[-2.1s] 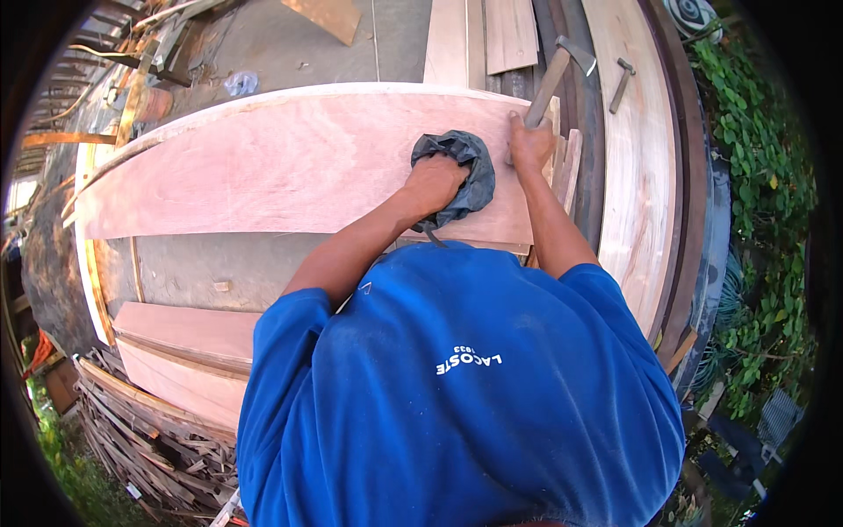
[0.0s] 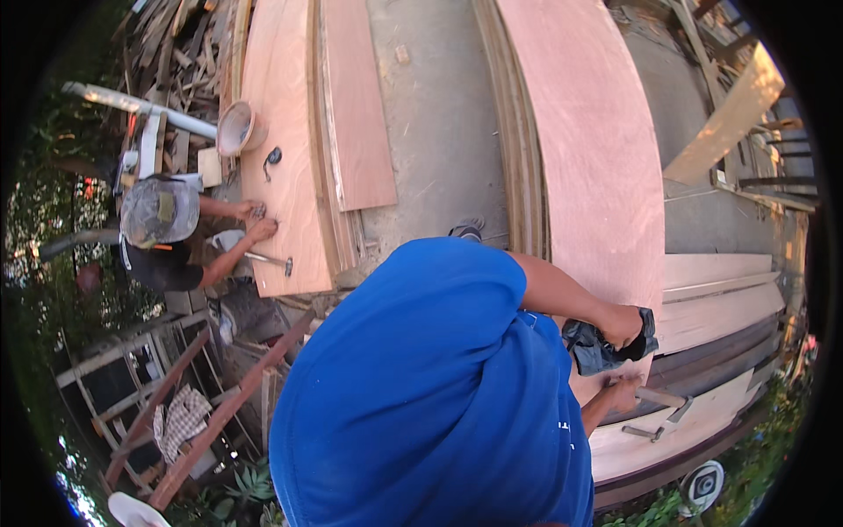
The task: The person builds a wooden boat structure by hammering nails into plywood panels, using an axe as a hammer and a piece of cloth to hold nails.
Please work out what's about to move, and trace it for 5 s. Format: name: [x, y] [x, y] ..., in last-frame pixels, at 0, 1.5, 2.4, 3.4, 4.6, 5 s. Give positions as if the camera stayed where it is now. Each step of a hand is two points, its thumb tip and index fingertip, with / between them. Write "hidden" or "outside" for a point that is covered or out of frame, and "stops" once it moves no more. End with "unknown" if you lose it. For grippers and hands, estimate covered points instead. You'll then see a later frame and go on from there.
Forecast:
axe with wooden handle: [655, 397] [648, 384] [642, 402] [602, 412] [645, 385] [641, 388]
long curved pink plywood panel: [593, 158] [593, 158] [593, 158] [578, 253] [581, 246] [569, 265]
left hand: [613, 347]/[619, 345] [591, 330]/[597, 331] [641, 360]/[643, 361] [641, 354]/[643, 346] [640, 346]/[643, 345] [637, 346]/[639, 345]
right hand: [643, 371]/[628, 384] [631, 362]/[620, 375] [628, 379]/[620, 377] [588, 402]/[586, 401] [617, 372]/[625, 375] [615, 377]/[624, 379]

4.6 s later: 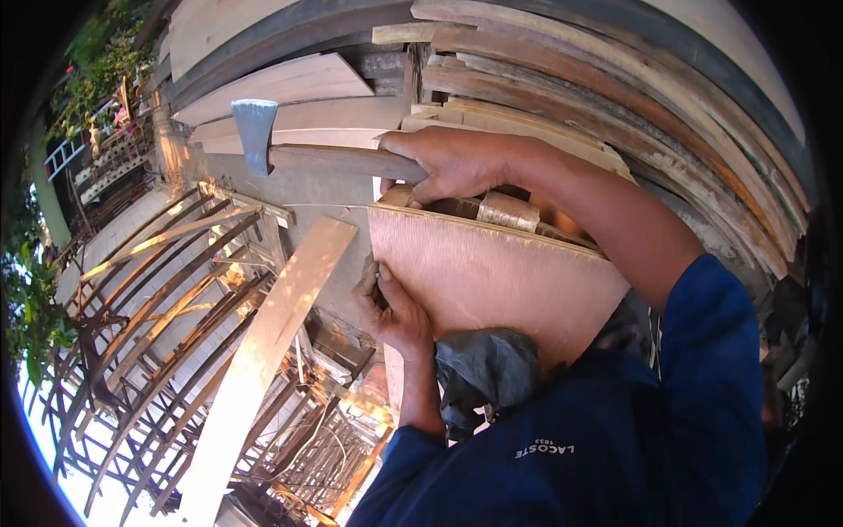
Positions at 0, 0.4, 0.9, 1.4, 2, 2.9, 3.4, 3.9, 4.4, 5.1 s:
axe with wooden handle: [336, 159] [344, 147] [371, 130] [380, 127] [426, 79] [504, 218] [462, 257] [451, 255] [467, 195] [444, 186]
long curved pink plywood panel: [468, 290] [496, 288] [537, 308] [545, 303] [431, 362] stops
left hand: [382, 268]/[377, 263] [390, 267]/[384, 263] [418, 264]/[408, 270] [415, 261]/[406, 269] [408, 257]/[391, 255] [387, 222]/[380, 214] [401, 211]/[389, 204] [385, 224]/[349, 205] [373, 233]/[344, 213] [364, 235]/[328, 218]
right hand: [418, 198]/[392, 164] [424, 202]/[393, 166] [431, 207]/[416, 160] [433, 204]/[421, 155] [491, 164]/[476, 106] [552, 285]/[553, 230] [529, 313]/[489, 279] [530, 302]/[492, 272] [544, 251]/[503, 200] [552, 238]/[488, 204]

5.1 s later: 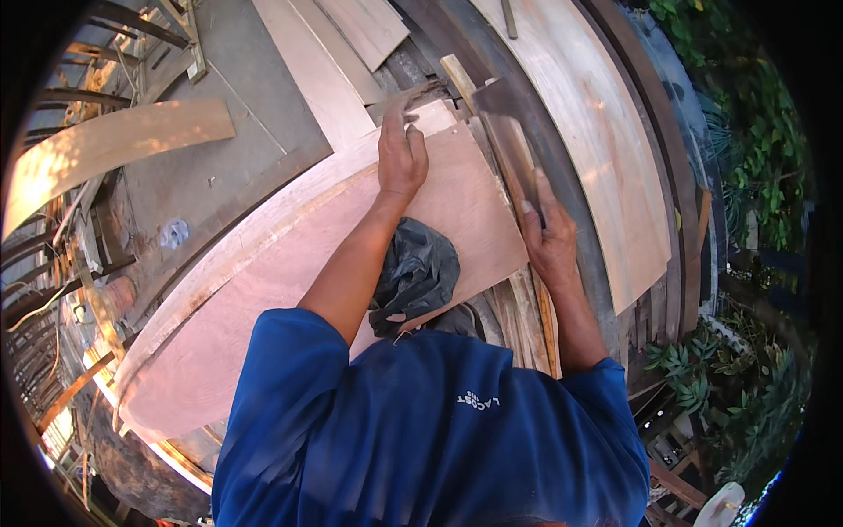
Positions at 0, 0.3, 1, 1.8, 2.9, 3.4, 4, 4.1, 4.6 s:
axe with wooden handle: [514, 158] [510, 160] [499, 157] [491, 161] [493, 158] [474, 189] [238, 323] [224, 328] [203, 329]
left hand: [412, 128]/[407, 97] [401, 124]/[391, 93] [393, 123]/[382, 91] [411, 314]/[414, 304] [375, 281]/[373, 270] [199, 333]/[197, 325] [187, 322]/[186, 316] stops
right hand: [525, 215]/[534, 179] [527, 214]/[540, 180] [523, 206]/[529, 167] [497, 204]/[506, 172] [497, 198]/[506, 170] [456, 244]/[476, 207] [259, 351]/[258, 326] [244, 354]/[242, 329] [227, 343]/[214, 323]

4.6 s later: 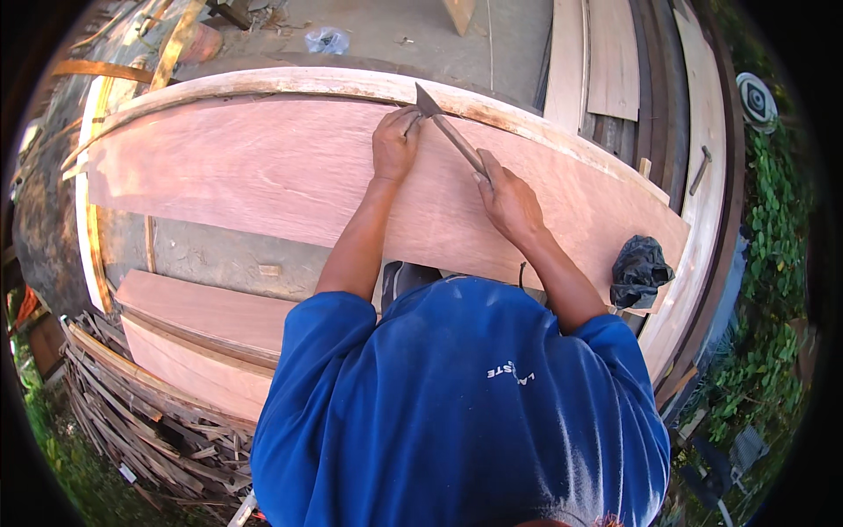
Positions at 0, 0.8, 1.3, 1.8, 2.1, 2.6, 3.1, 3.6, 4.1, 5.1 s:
axe with wooden handle: [457, 140] [469, 130] [506, 163] [329, 97] [304, 92] [302, 66] [303, 58] [430, 113] [530, 188] [506, 142]
long curved pink plywood panel: [408, 191] [408, 191] [408, 191] [301, 170] [336, 178] [338, 161] [336, 153] [344, 127] [412, 187] [396, 186]
left hand: [419, 118]/[419, 111] [396, 109]/[392, 84] [355, 118]/[351, 108] [195, 211]/[211, 203] [194, 210]/[208, 205] [183, 189]/[198, 185] [189, 175]/[208, 195] [238, 138]/[231, 147] [387, 99]/[383, 89] [392, 84]/[389, 83]
right hand: [478, 180]/[484, 151] [482, 181]/[488, 155] [491, 197]/[503, 182] [330, 137]/[339, 114] [299, 123]/[312, 100] [303, 97]/[314, 75] [310, 86]/[319, 68] [389, 132]/[412, 128] [491, 185]/[505, 193] [500, 160]/[514, 145]

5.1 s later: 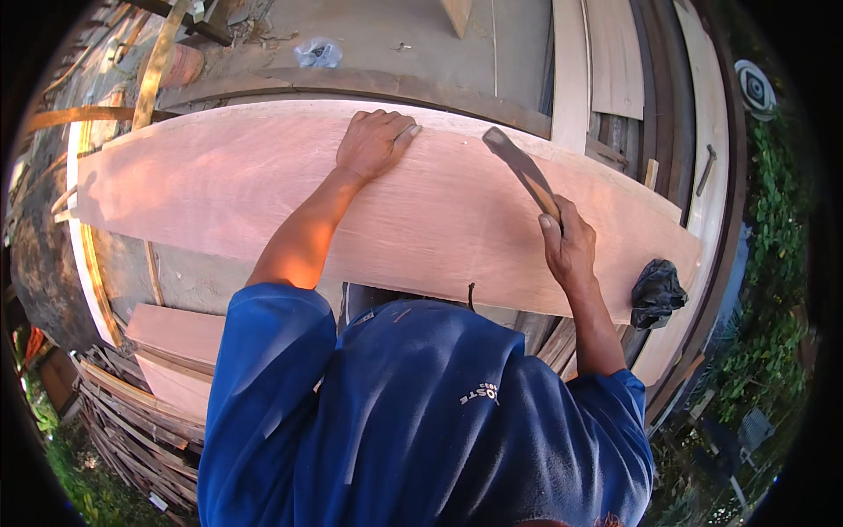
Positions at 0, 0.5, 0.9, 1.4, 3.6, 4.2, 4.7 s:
axe with wooden handle: [533, 184] [526, 179] [497, 172] [543, 154] [496, 215] stops
dark plastic bag of nails: [656, 294] [656, 294] [656, 294] [656, 294] [646, 267] [655, 288] [655, 288]
handful of nails: hidden hidden hidden hidden hidden [635, 336] [272, 200]
left hand: [414, 127]/[408, 123] [415, 126]/[411, 122] [418, 126]/[412, 122] [410, 128]/[406, 124] [373, 116]/[369, 110] [394, 118]/[391, 104] [239, 260]/[236, 250]
right hand: [534, 215]/[547, 198] [533, 201]/[544, 194] [518, 197]/[534, 196] [528, 186]/[548, 181] [660, 277]/[659, 273] [636, 327]/[640, 323] [298, 173]/[302, 169]

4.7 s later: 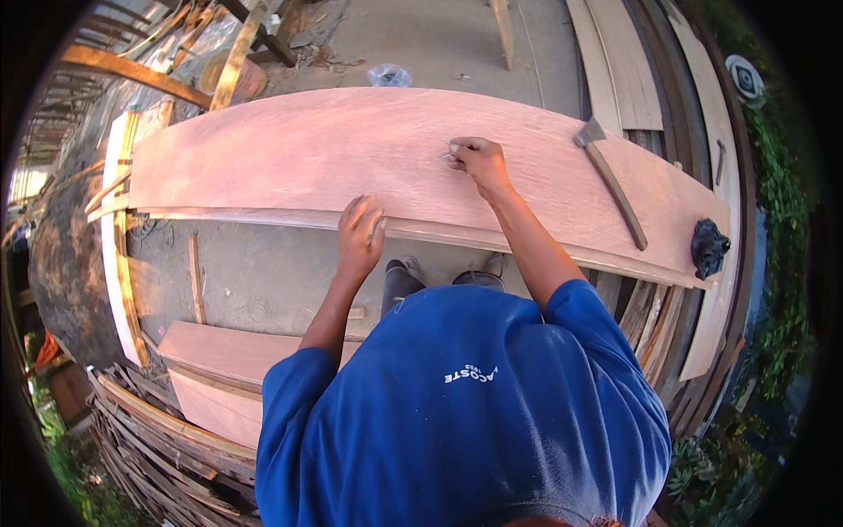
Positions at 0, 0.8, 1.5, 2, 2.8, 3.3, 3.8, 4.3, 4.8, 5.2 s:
axe with wooden handle: [611, 182] [611, 182] [611, 182] [611, 182] [530, 206] [348, 152] [266, 96] [281, 110] [339, 126] [344, 123]
handful of nails: [449, 155] [358, 136] stops
left hand: [382, 223]/[383, 211] [392, 195]/[384, 172] [401, 191]/[391, 175] [392, 218]/[393, 209] [267, 140]/[265, 139] [277, 102]/[280, 98] [278, 105]/[282, 101] [282, 106]/[284, 101] [258, 108]/[254, 114] [258, 104]/[255, 109]
right hand: [456, 146]/[454, 145] [415, 170]/[415, 171] [467, 212]/[468, 204] [515, 170]/[526, 160] [513, 211]/[512, 215] [339, 188]/[349, 193] [277, 127]/[290, 113] [300, 139]/[307, 130] [326, 160]/[339, 161] [323, 156]/[335, 159]

